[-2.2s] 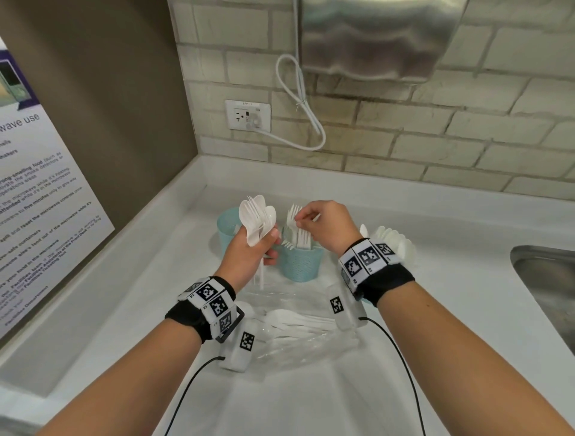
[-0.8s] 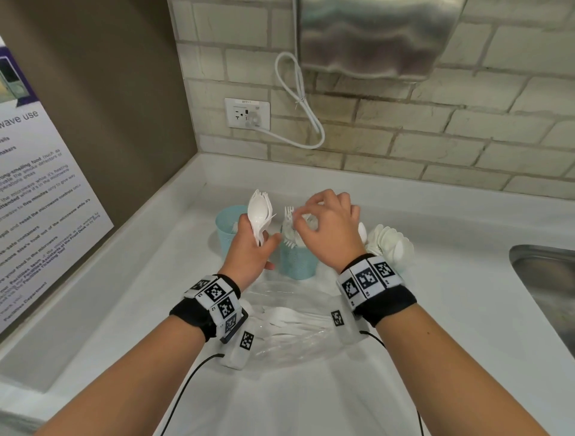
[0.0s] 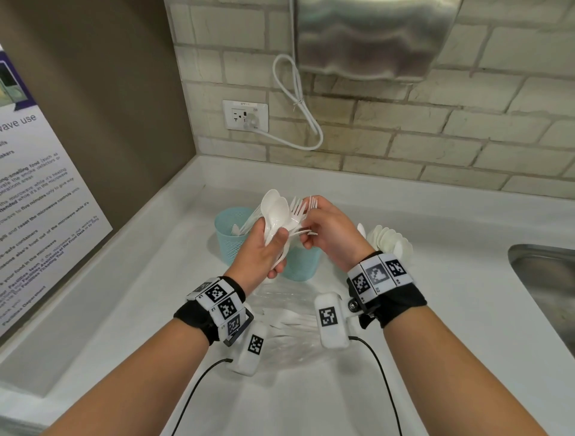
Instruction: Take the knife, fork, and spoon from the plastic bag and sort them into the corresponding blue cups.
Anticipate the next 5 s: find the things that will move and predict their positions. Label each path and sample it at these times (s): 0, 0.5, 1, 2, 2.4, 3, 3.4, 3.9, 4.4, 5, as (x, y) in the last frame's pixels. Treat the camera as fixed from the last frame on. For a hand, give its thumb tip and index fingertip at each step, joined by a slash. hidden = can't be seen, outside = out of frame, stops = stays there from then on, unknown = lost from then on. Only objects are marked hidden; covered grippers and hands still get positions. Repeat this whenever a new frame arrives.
clear plastic bag: (287, 327) (287, 327) (287, 327) (287, 327) (287, 327) (287, 327) (276, 329) (265, 336) (265, 330) (266, 330)
bunch of white plastic spoons and forks: (274, 222) (273, 215) (267, 219) (373, 214) (404, 224) hidden hidden hidden hidden hidden
bunch of white plastic knives and mixed cutlery: (293, 325) (293, 325) (293, 325) (293, 325) (293, 325) (293, 325) (293, 325) (293, 325) (270, 353) (299, 293)
small stack of white plastic forks: (296, 218) (298, 218) (314, 203) hidden hidden hidden hidden hidden hidden hidden
left hand: (287, 222)/(287, 221) (281, 211)/(289, 216) (276, 219)/(275, 222) (377, 247)/(368, 258) (380, 271)/(367, 257) (337, 280)/(336, 281) (244, 343)/(242, 305) (234, 371)/(227, 286) (224, 356)/(224, 277) (217, 344)/(227, 270)
right hand: (306, 223)/(299, 212) (284, 224)/(290, 216) (312, 205)/(315, 202) (367, 199)/(367, 209) (392, 218)/(402, 223) (361, 237)/(357, 228) (315, 346)/(312, 309) (301, 371)/(287, 321) (294, 363)/(293, 327) (304, 310)/(304, 303)

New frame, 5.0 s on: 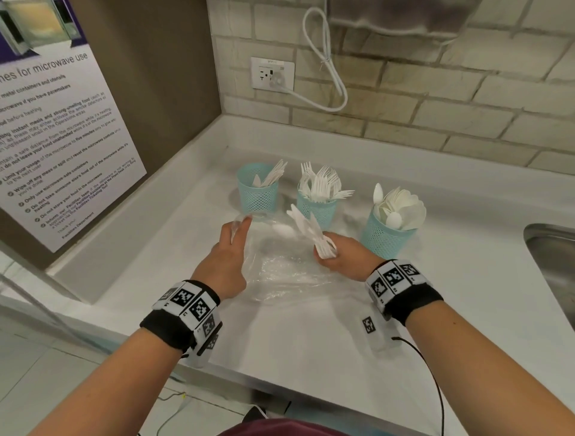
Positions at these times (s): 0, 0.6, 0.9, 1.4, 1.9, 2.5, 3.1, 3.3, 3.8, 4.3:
clear plastic bag: (280, 263) (279, 261) (292, 269) stops
bunch of white plastic knives and mixed cutlery: (312, 232) (302, 218) (307, 184) (299, 198) (292, 204) (270, 208) (272, 184) (280, 186) (287, 187) (287, 172)
small stack of white plastic forks: hidden hidden hidden hidden hidden hidden (285, 187) (307, 175) (340, 143) (323, 184)
left hand: (235, 279)/(247, 215) (246, 272)/(248, 214) (291, 250)/(277, 209) (300, 236)/(293, 203) (297, 236)/(294, 223) (287, 223)/(287, 224) (295, 219)/(293, 202) (305, 216)/(296, 204) (305, 211)/(299, 204) (298, 191)/(300, 188)
right hand: (315, 258)/(315, 251) (306, 254)/(305, 244) (292, 202)/(278, 206) (277, 214)/(270, 191) (279, 167)/(273, 163) (289, 185)/(271, 177) (274, 185)/(286, 194) (339, 140)/(328, 156) (348, 122)/(349, 116) (327, 181)/(325, 181)

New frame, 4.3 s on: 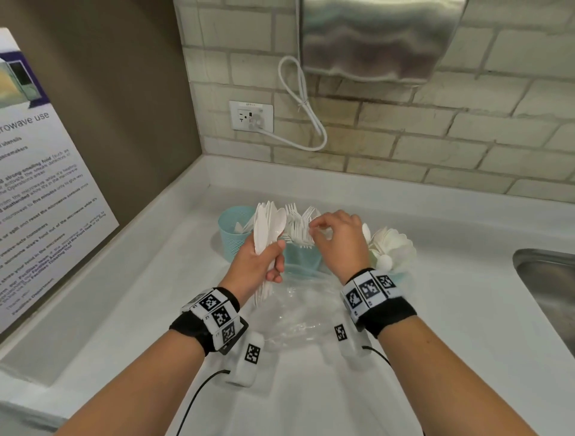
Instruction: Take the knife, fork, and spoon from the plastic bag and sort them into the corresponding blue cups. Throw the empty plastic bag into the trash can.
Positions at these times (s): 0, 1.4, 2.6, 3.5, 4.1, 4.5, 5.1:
clear plastic bag: (295, 315) (295, 315) (295, 315) (295, 315) (273, 309) (282, 324) (283, 306)
bunch of white plastic knives and mixed cutlery: (266, 236) (338, 245) (270, 226) (233, 215) (255, 216) stops
pair of white plastic spoons: (279, 225) (414, 222) hidden hidden hidden hidden hidden
left hand: (282, 239)/(284, 234) (362, 253)/(369, 246) (296, 225)/(304, 226) (238, 235)/(227, 227) (221, 301)/(217, 285) (223, 303)/(213, 305) (236, 297)/(242, 278)
right hand: (312, 226)/(310, 224) (435, 202)/(424, 221) (266, 265)/(260, 229) (224, 195)/(234, 187) (307, 258)/(308, 260) (343, 320)/(346, 311) (328, 314)/(318, 295)

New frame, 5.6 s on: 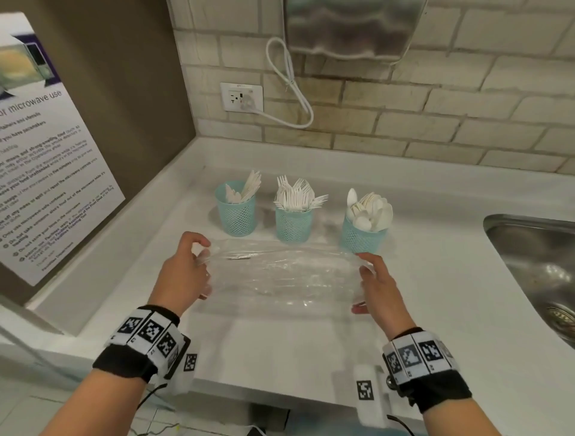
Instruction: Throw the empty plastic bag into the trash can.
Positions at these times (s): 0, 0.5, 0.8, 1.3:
clear plastic bag: (284, 273) (287, 281) (304, 264) (288, 223)
left hand: (195, 269)/(212, 244) (237, 288)/(231, 252) (241, 300)/(227, 259) (276, 260)/(261, 245)
right hand: (364, 268)/(354, 252) (361, 285)/(364, 259) (385, 265)/(367, 231) (275, 201)/(288, 172)

